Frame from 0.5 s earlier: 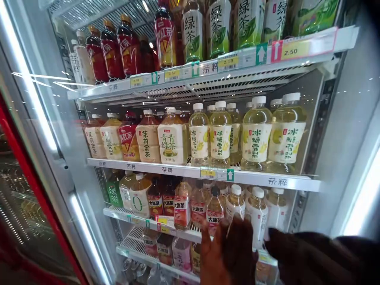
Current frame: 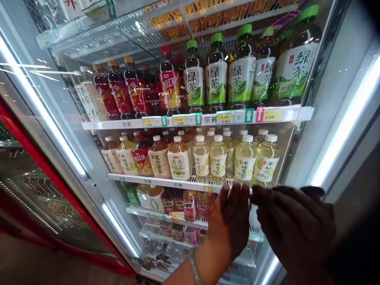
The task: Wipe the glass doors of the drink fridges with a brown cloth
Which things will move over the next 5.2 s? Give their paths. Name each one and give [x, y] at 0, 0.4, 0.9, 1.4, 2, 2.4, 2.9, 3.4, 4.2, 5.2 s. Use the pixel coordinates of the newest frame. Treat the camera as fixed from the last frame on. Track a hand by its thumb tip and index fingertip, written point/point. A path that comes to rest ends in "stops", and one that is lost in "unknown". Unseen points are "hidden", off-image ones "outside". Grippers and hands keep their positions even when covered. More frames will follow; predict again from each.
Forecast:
brown cloth: [279, 204] [276, 193] [271, 174] [219, 154] [153, 124] [169, 140] [175, 141] [164, 107] [220, 107] outside
left hand: [240, 201]/[244, 185] [233, 184]/[236, 163] [208, 165]/[209, 136] [174, 159]/[173, 131] [140, 152]/[127, 125] [134, 150]/[110, 121] [139, 152]/[121, 122] [146, 133]/[133, 98] [198, 115]/[194, 64] [259, 31]/outside

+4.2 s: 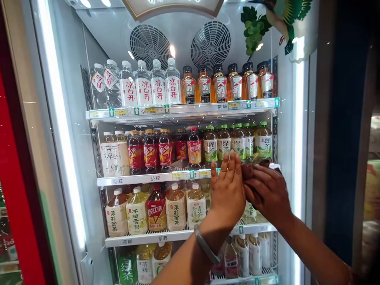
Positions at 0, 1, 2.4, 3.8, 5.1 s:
brown cloth: [254, 176] [279, 142] [243, 101] [151, 89] [79, 82]
left hand: [238, 177]/[239, 155] [264, 146]/[265, 125] [224, 100]/[221, 77] [148, 104]/[149, 82] [69, 113]/[64, 89]
right hand: [247, 181]/[246, 177] [272, 147]/[272, 136] [242, 105]/[236, 96] [149, 100]/[143, 89] [62, 87]/[70, 82]

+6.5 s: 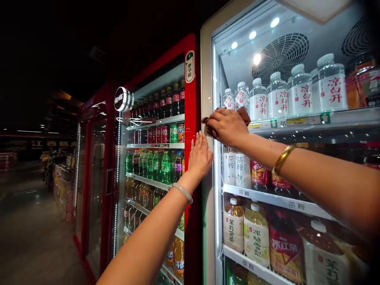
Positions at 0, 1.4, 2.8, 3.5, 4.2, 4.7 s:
brown cloth: [221, 123] [206, 114] [213, 258] [217, 226] [225, 238] [236, 227]
left hand: [207, 153]/[206, 137] [204, 135]/[206, 119] [208, 278]/[208, 246] [213, 255]/[210, 226] [220, 266]/[221, 238] [231, 257]/[235, 231]
right hand: [210, 132]/[210, 129] [204, 117]/[205, 115] [211, 263]/[203, 250] [213, 241]/[206, 227] [218, 249]/[214, 235] [229, 238]/[224, 223]

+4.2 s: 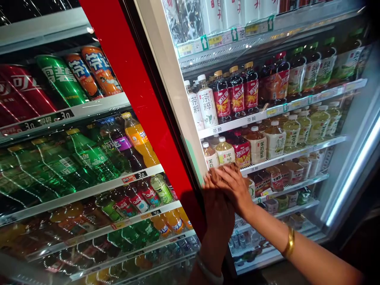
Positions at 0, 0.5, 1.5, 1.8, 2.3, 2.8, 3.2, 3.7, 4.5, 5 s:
brown cloth: [223, 174] [229, 159] [135, 74] [124, 39] outside [142, 87] [199, 206] [200, 209] [190, 152] [208, 204]
left hand: [223, 197]/[219, 177] [229, 183]/[225, 163] [155, 113]/[148, 91] [133, 74]/[131, 50] outside [159, 134]/[156, 106] [202, 224]/[196, 202] [203, 226]/[198, 208] [191, 171]/[184, 154] [209, 214]/[205, 197]
right hand: [222, 187]/[214, 180] [226, 172]/[220, 163] [140, 99]/[117, 90] [135, 64]/[98, 34] outside [149, 117]/[136, 92] [204, 210]/[190, 217] [202, 213]/[192, 209] [194, 164]/[187, 150] [213, 210]/[201, 202]

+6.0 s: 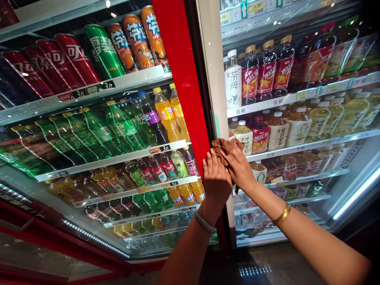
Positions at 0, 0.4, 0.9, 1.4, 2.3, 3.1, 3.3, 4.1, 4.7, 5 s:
brown cloth: [226, 150] [235, 180] [227, 151] [229, 173] [230, 139] [261, 124] [265, 105] [263, 106] [245, 124] [253, 151]
left hand: [223, 170]/[219, 155] [226, 189]/[222, 174] [222, 164]/[216, 149] [226, 189]/[220, 172] [242, 168]/[234, 149] [257, 129]/[254, 115] [262, 126]/[250, 106] [251, 138]/[246, 118] [242, 154]/[242, 144] [240, 170]/[242, 156]
right hand: [226, 164]/[220, 152] [234, 189]/[230, 177] [225, 161]/[221, 147] [236, 167]/[230, 157] [232, 142]/[230, 138] [255, 137]/[253, 126] [270, 101]/[268, 89] [262, 120]/[263, 104] [248, 137]/[245, 127] [255, 157]/[249, 151]

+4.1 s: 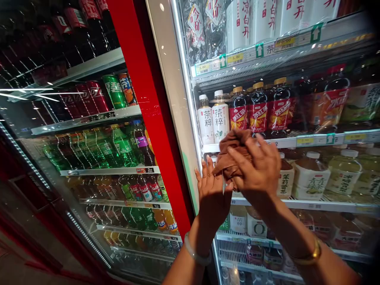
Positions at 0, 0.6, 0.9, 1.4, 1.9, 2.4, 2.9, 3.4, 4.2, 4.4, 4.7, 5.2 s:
brown cloth: [234, 154] [218, 168] [231, 199] [212, 215] [198, 212] [198, 202] [220, 191] [259, 189] [290, 201] [292, 191] [304, 207] [312, 182]
left hand: [226, 184]/[219, 162] [218, 198]/[220, 187] [217, 216]/[220, 201] [211, 230]/[213, 211] [202, 229]/[201, 211] [210, 230]/[207, 209] [228, 221]/[232, 204] [250, 221]/[247, 198] [275, 217]/[279, 197] [282, 218]/[281, 195] [294, 216]/[279, 189] [308, 207]/[291, 180]
right hand: [234, 169]/[232, 153] [219, 184]/[215, 173] [232, 207]/[224, 198] [221, 215]/[213, 208] [204, 216]/[195, 213] [204, 209]/[196, 206] [228, 203]/[220, 195] [265, 202]/[261, 191] [282, 219]/[281, 201] [288, 202]/[291, 194] [295, 212]/[295, 201] [308, 188]/[313, 179]

